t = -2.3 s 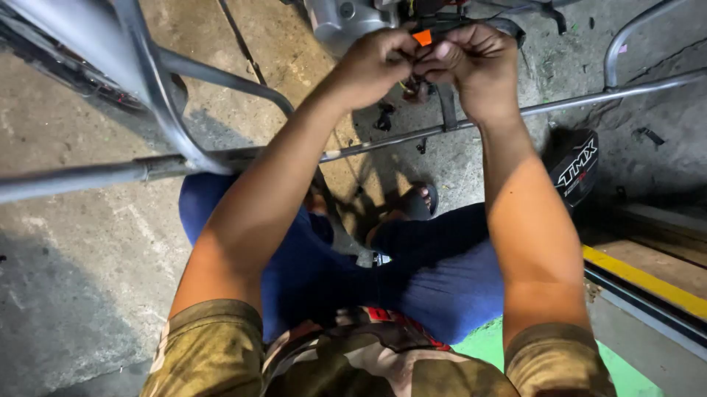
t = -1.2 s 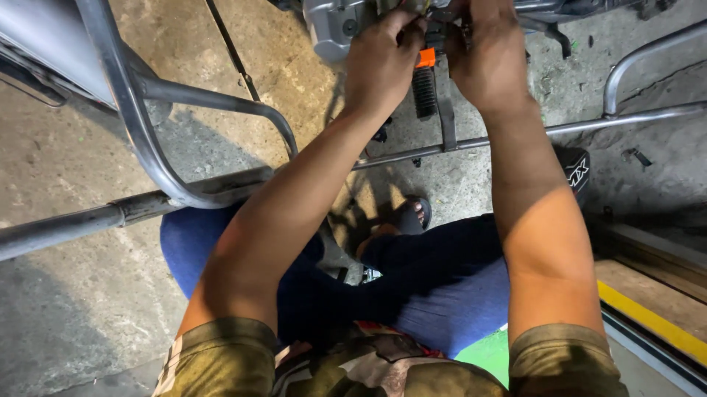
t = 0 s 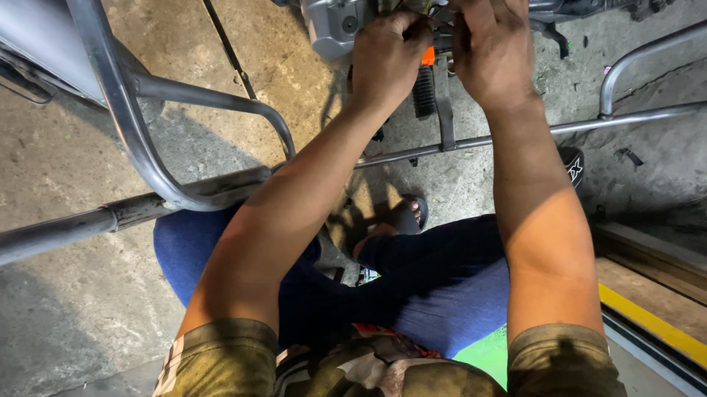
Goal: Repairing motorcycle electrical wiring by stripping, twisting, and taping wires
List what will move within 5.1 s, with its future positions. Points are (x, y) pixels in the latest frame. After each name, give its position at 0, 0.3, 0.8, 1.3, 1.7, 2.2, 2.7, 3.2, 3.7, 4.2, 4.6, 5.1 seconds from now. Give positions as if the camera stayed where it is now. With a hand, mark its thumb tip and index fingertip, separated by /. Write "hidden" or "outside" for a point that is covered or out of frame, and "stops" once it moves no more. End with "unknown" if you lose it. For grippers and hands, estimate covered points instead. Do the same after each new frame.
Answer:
bundle of colored electrical wires: (435, 13) (435, 14) (437, 14) (433, 6) (433, 14) (430, 6) (437, 19) (435, 14) (434, 14) outside outside outside
left hand: (430, 28)/(436, 33) (433, 25)/(435, 31) (433, 26)/(433, 36) (434, 14)/(439, 14) (435, 30)/(441, 25) (431, 21)/(433, 20) (442, 28)/(436, 28) (431, 23)/(431, 25) (432, 24)/(432, 24) (448, 5)/(448, 9) outside outside
right hand: (473, 16)/(454, 4) (466, 16)/outside (448, 6)/(450, 5) (452, 15)/(458, 12) (448, 30)/(442, 49) (435, 50)/(441, 27) (450, 33)/(449, 50) (441, 55)/(453, 23) (459, 19)/(447, 46) outside (483, 4)/(478, 3) (486, 2)/(484, 1)

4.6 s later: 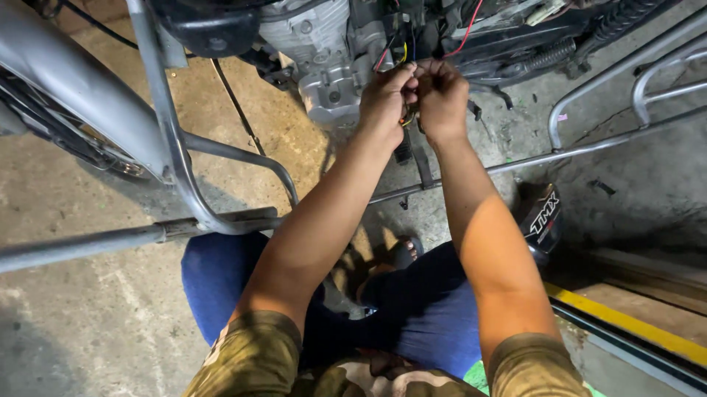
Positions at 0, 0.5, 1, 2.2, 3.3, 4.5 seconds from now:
right hand: (416, 74)/(411, 74) (418, 72)/(416, 72) (420, 72)/(416, 74) (428, 84)/(426, 65) (416, 96)/(408, 99) (417, 80)/(419, 79)

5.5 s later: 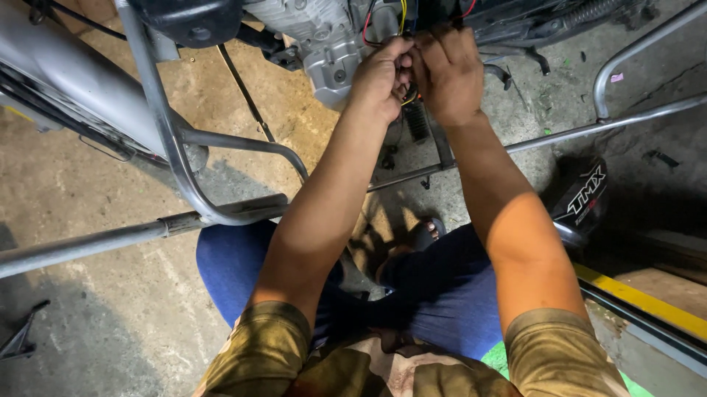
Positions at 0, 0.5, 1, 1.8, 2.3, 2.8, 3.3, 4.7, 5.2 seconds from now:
black relay module with yellow leads: hidden hidden hidden (391, 121) (388, 141) (394, 145) (382, 147) (422, 137) (401, 148)
bundle of colored electrical wires: (407, 35) (409, 36) (407, 36) (414, 46) (414, 56) (402, 69) (397, 71) (382, 97) (385, 97)
left hand: (410, 40)/(405, 48) (411, 39)/(407, 47) (409, 40)/(404, 50) (411, 40)/(415, 37) (404, 39)/(403, 50) (369, 76)/(382, 73) (401, 104)/(388, 102) (390, 109)/(372, 87) (385, 101)/(373, 81)
right hand: (414, 46)/(420, 39) (423, 47)/(416, 50) (417, 50)/(422, 38) (438, 72)/(445, 98) (383, 154)/(391, 123) (392, 160)/(398, 136) (383, 158)/(375, 156) (443, 137)/(420, 137) (414, 122)/(421, 152)

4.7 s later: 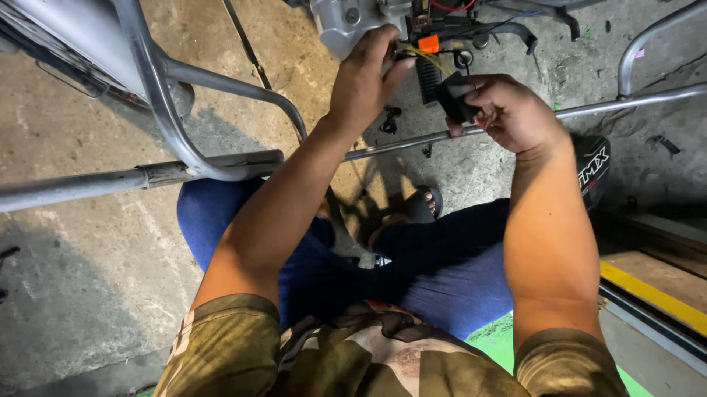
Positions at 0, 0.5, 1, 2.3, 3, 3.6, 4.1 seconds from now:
black relay module with yellow leads: (456, 98) (429, 108) (432, 63) (465, 46) outside stops
bundle of colored electrical wires: (407, 46) (410, 47) (408, 41) (425, 23) outside outside outside
left hand: (413, 63)/(395, 33) (409, 52)/(398, 26) (392, 61)/(405, 39) (417, 37)/(410, 50) outside outside outside
right hand: (473, 101)/(445, 99) (444, 79)/(444, 117) (461, 53)/(448, 99) (470, 37)/(452, 54) outside outside outside

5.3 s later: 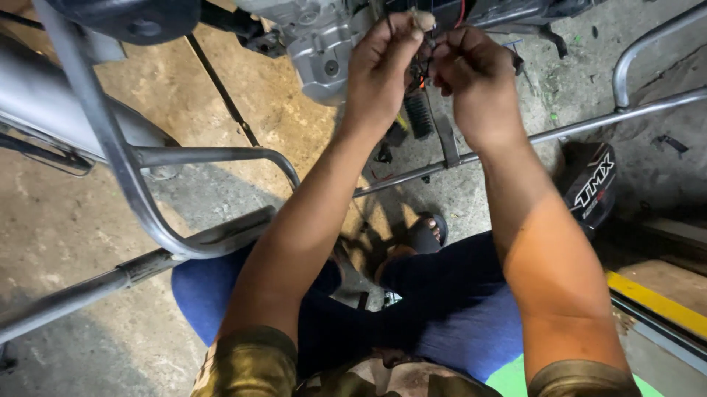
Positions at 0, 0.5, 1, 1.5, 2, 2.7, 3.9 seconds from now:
bundle of colored electrical wires: (425, 42) (427, 40) (427, 37) (430, 41) (426, 49) (416, 56) (400, 58)
left hand: (415, 34)/(428, 24) (424, 25)/(424, 32) (417, 40)/(426, 39) (426, 48)/(425, 49) (421, 47)/(419, 57) (402, 44)/(397, 56) (396, 68)/(412, 70)
right hand: (439, 49)/(430, 54) (432, 51)/(430, 51) (431, 49)/(434, 55) (437, 55)/(435, 52) (426, 61)/(428, 58) (431, 59)/(429, 67) (410, 55)/(405, 64)

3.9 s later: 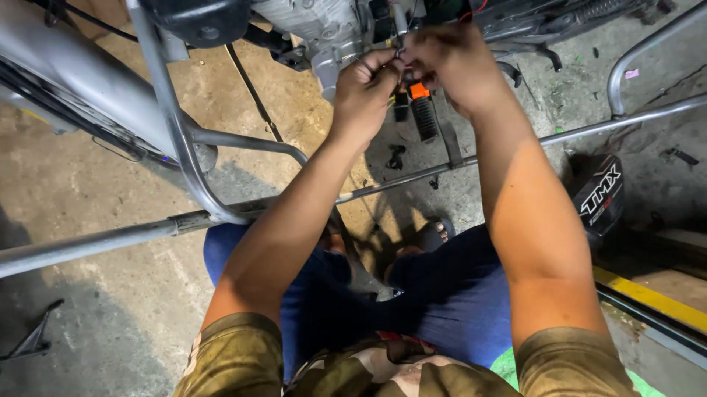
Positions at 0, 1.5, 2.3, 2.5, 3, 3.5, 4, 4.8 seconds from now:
left hand: (400, 63)/(412, 64) (393, 56)/(393, 79) (406, 69)/(402, 85) (396, 60)/(412, 66) (399, 67)/(395, 86) (401, 79)/(406, 71) (403, 66)/(417, 63) (412, 76)/(411, 87)
right hand: (410, 53)/(407, 59) (406, 57)/(405, 59) (400, 102)/(378, 104) (425, 54)/(415, 43) (410, 59)/(410, 61) (419, 83)/(407, 91) (420, 60)/(409, 47) (435, 64)/(443, 78)

